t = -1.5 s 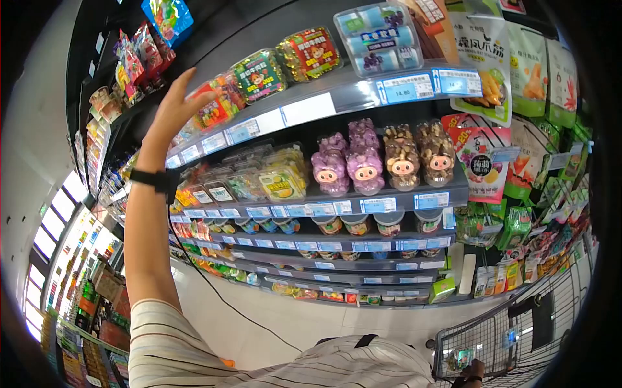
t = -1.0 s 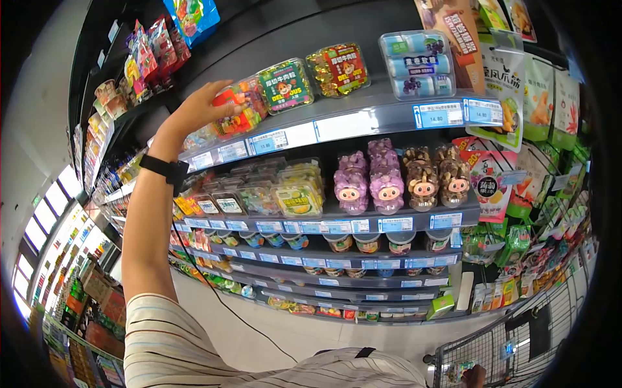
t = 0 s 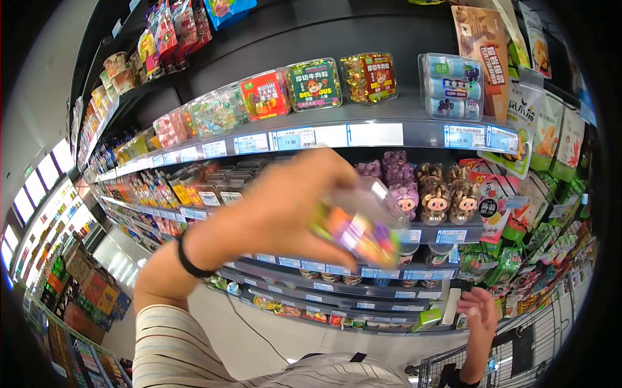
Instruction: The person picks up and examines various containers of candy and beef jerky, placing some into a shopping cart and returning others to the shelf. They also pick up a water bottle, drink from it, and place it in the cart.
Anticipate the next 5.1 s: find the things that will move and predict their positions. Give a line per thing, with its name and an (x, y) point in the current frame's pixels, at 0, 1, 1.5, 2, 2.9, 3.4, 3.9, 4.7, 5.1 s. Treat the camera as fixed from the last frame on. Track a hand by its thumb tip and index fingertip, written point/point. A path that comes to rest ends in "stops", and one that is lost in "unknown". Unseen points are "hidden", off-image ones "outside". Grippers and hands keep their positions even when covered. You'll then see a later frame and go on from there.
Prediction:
clear candy box with red-orange label: (358, 227) (482, 369) (452, 383) (449, 384) (457, 379) (458, 376) (460, 380) outside outside
left hand: (346, 262)/(354, 183) (444, 314)/(446, 286) (428, 318)/(426, 295) (425, 324)/(425, 304) (415, 328)/(415, 311) (414, 327)/(413, 312) (412, 327)/(413, 312) (405, 328)/(406, 312) (390, 304)/(390, 283)
right hand: (470, 309)/(476, 289) (487, 374)/(482, 372) (458, 387)/(453, 386) outside (453, 383)/(465, 382) (449, 378)/(470, 376) (452, 380)/(470, 381) outside outside

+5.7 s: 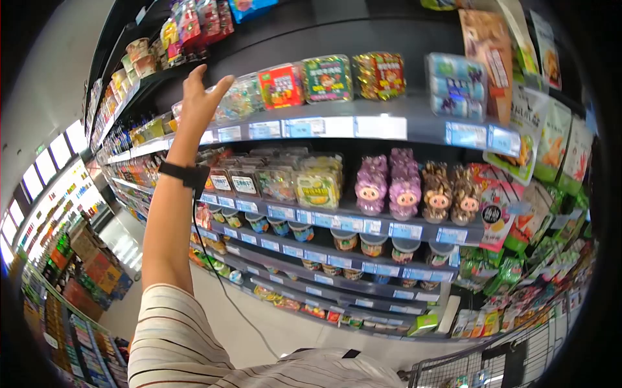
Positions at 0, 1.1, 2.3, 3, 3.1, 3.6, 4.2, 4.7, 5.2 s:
clear box of shiny wrapped candies: (236, 99) (224, 102) (254, 73) (265, 70) (272, 67) (388, 151) (514, 356) outside outside
clear box of colorful candy balls: hidden (187, 112) (216, 103) (206, 104) (203, 105) (197, 135) (436, 336) (467, 378) (438, 383)
left hand: (229, 79)/(204, 66) (227, 98)/(208, 83) (208, 106)/(203, 90) (200, 116)/(196, 91) (197, 117)/(191, 93) (185, 154)/(163, 120) (422, 348)/(447, 317) (475, 379)/(482, 360) (447, 385)/(449, 372)
right hand: (456, 387)/outside (235, 109)/(249, 81) (245, 87)/(271, 65) (255, 81)/(282, 66) (260, 81)/(288, 65) (364, 188)/(428, 152) (513, 373)/(511, 371) outside outside

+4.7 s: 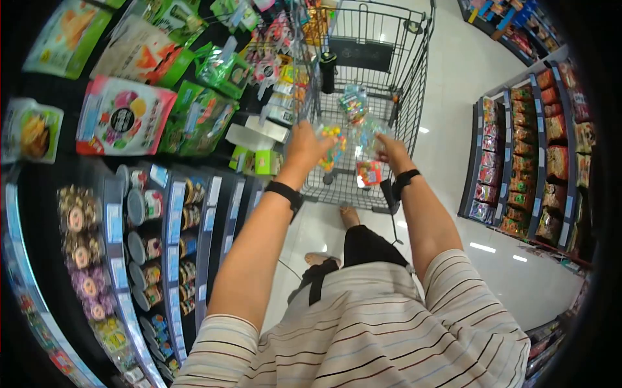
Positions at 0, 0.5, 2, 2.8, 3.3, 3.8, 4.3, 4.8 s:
clear box of colorful candy balls: (330, 147) (338, 160) hidden hidden hidden hidden hidden hidden
left hand: (334, 141)/(309, 128) (343, 154)/(325, 148) (270, 221)/(256, 190) unknown
right hand: (376, 133)/(377, 140) (372, 134)/(377, 142) (332, 122)/(328, 120) (145, 376)/(144, 369) (147, 385)/(146, 377) outside outside outside

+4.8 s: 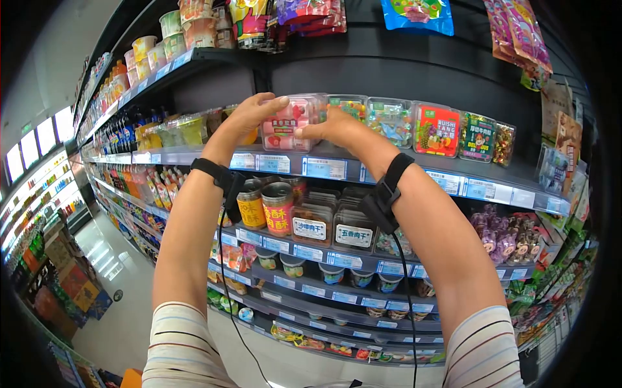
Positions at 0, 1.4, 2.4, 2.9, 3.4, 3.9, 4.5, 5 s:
pair of pink fruit-roll candy boxes: (289, 123) (513, 265) (525, 378) (505, 380) (495, 379) (523, 364) hidden hidden
left hand: (284, 100)/(277, 100) (490, 333)/(502, 228) (522, 374)/(520, 368) (502, 378)/(499, 373) (485, 384)/(480, 380) (522, 380)/(519, 377) (461, 272)/(459, 252) (345, 63)/(338, 66)
right hand: (298, 134)/(308, 117) (489, 319)/(519, 269) (524, 380)/(517, 378) (502, 381)/(495, 380) (489, 385)/outside (513, 379)/(510, 379) (525, 286)/(520, 281) (472, 270)/(465, 265)

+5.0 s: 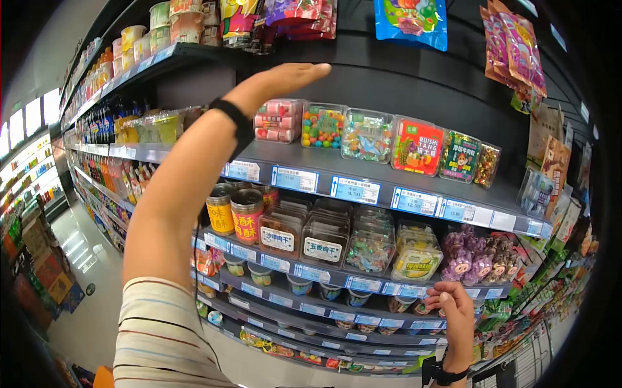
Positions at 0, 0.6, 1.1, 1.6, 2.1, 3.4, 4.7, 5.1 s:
pink fruit-roll candy box: (275, 120) (275, 120) (274, 124) (266, 126) (265, 127) (429, 220) (446, 278) (478, 332)
pink fruit-roll candy box: hidden hidden hidden hidden (293, 118) (282, 119) (274, 62) (453, 303)
left hand: (328, 70)/(320, 74) (342, 98)/(325, 100) (294, 110)/(293, 101) (290, 120)/(281, 99) (292, 115)/(280, 95) (286, 108)/(291, 94) (264, 60)/(253, 17) (436, 330)/(475, 265)
right hand: (444, 293)/(438, 287) (443, 315)/(436, 311) (432, 322)/(426, 317) (415, 320)/(409, 315) (406, 316)/(401, 312) (447, 246)/(452, 215) (456, 302)/(462, 269) (485, 346)/(483, 326)

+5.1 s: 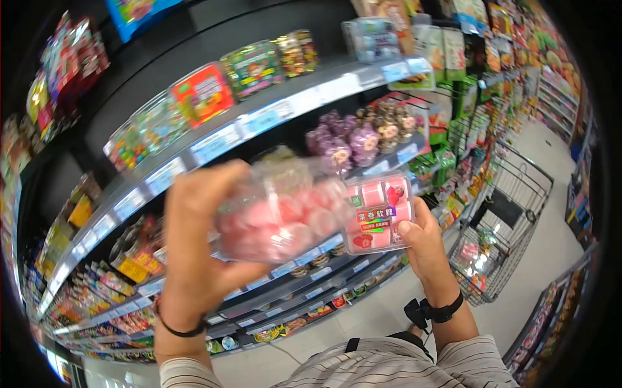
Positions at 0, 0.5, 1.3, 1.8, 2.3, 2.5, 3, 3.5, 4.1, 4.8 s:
pink fruit-roll candy box: (377, 213) (513, 208) (488, 265) (484, 270) (476, 280) (477, 272) stops
pink fruit-roll candy box: (282, 213) (480, 204) (473, 261) (468, 267) (463, 266) stops
left hand: (276, 254)/(235, 169) (483, 206)/(477, 183) (475, 262)/(476, 251) (469, 266)/(470, 261) (469, 260)/(466, 260) (473, 260)/(470, 259) (476, 247)/(470, 246) (442, 250)/(430, 248) (373, 212)/(367, 205) (379, 51)/(360, 36)
right hand: (403, 222)/(394, 198) (517, 214)/(513, 215) (486, 264)/(485, 269) (484, 269)/(482, 273) (476, 283)/(474, 285) (482, 272)/(482, 277) (493, 234)/(490, 237) (492, 183)/(486, 185) (454, 74)/(445, 71) (416, 46)/(408, 35)

